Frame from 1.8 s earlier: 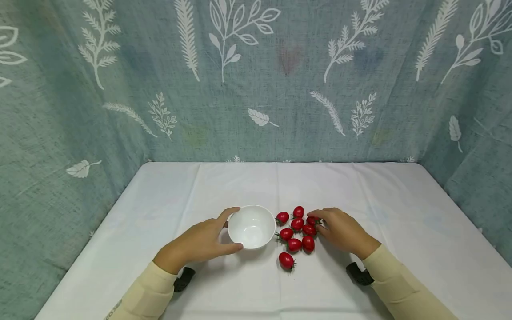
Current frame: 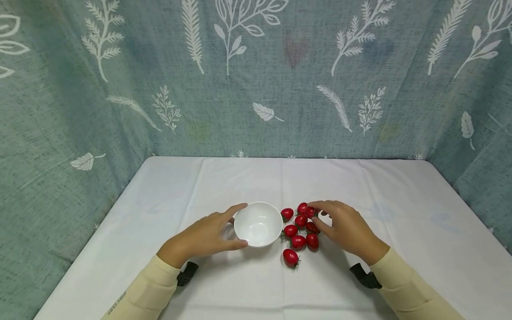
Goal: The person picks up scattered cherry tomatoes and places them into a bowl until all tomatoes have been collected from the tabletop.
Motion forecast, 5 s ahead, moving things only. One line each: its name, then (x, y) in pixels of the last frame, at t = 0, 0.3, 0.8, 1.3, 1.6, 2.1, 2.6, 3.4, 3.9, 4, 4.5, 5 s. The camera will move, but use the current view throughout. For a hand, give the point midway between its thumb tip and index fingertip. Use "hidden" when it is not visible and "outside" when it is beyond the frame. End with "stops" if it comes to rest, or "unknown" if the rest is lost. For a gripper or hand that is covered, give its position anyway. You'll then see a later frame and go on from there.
red cherry tomato: (311, 212) (307, 215) (290, 216) (274, 216) (271, 217) (265, 221) (264, 225) (263, 228) (258, 230) stops
right hand: (301, 214) (297, 216) (281, 217) (265, 218) (261, 221) (255, 225) (254, 226) (254, 226) (263, 216) (267, 214) (283, 207) (292, 208)

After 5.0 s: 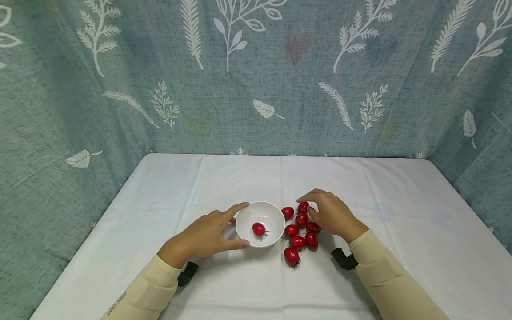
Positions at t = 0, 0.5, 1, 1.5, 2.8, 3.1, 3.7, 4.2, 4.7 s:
red cherry tomato: (303, 207) (304, 208) (306, 208) (307, 206) (299, 203) (296, 203) (284, 207) (273, 214) (268, 218)
right hand: (293, 207) (294, 210) (294, 210) (295, 209) (288, 206) (284, 206) (272, 210) (261, 216) (255, 221)

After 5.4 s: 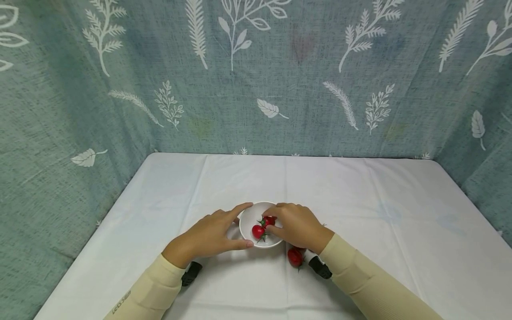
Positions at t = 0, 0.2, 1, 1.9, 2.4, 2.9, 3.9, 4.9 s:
right hand: (256, 223) (256, 225) (257, 224) (277, 215) (286, 214) (290, 216) (292, 219) (286, 215)

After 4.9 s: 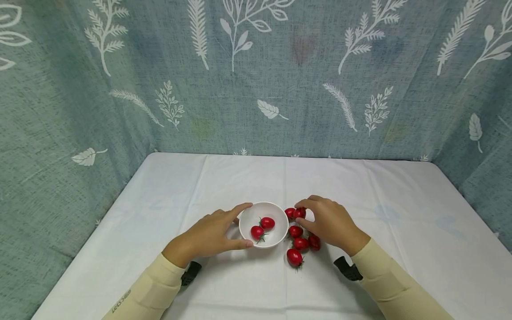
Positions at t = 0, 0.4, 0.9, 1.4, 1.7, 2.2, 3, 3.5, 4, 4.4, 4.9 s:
red cherry tomato: (300, 213) (296, 212) (291, 212) (281, 216) (277, 218) (274, 221) (270, 226) stops
right hand: (287, 215) (283, 214) (278, 214) (269, 219) (264, 220) (260, 223) (259, 228) (259, 227) (270, 211) (277, 208) (279, 213)

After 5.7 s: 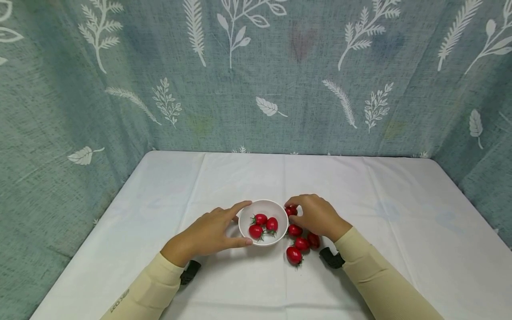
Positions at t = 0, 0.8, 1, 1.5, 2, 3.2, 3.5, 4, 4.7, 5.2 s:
red cherry tomato: (291, 211) (290, 203) (288, 202) (283, 204) (274, 214) (268, 223) (267, 221) stops
right hand: (278, 214) (276, 205) (275, 205) (270, 206) (262, 214) (254, 223) (254, 222) (262, 213) (296, 216) (305, 227)

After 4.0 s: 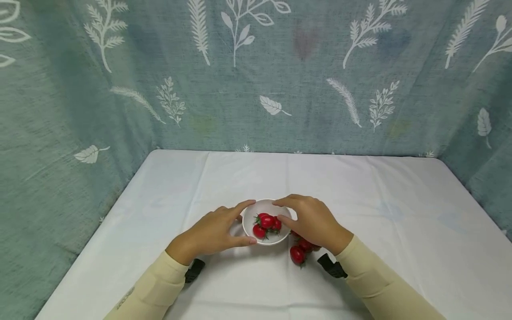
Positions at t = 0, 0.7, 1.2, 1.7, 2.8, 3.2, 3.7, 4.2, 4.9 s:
red cherry tomato: hidden (318, 226) (318, 226) (320, 227) (319, 221) (307, 220) (289, 222) (279, 223) (272, 227)
right hand: (266, 212) (299, 216) (309, 227) (311, 231) (309, 223) (299, 223) (279, 226) (269, 227) (263, 229)

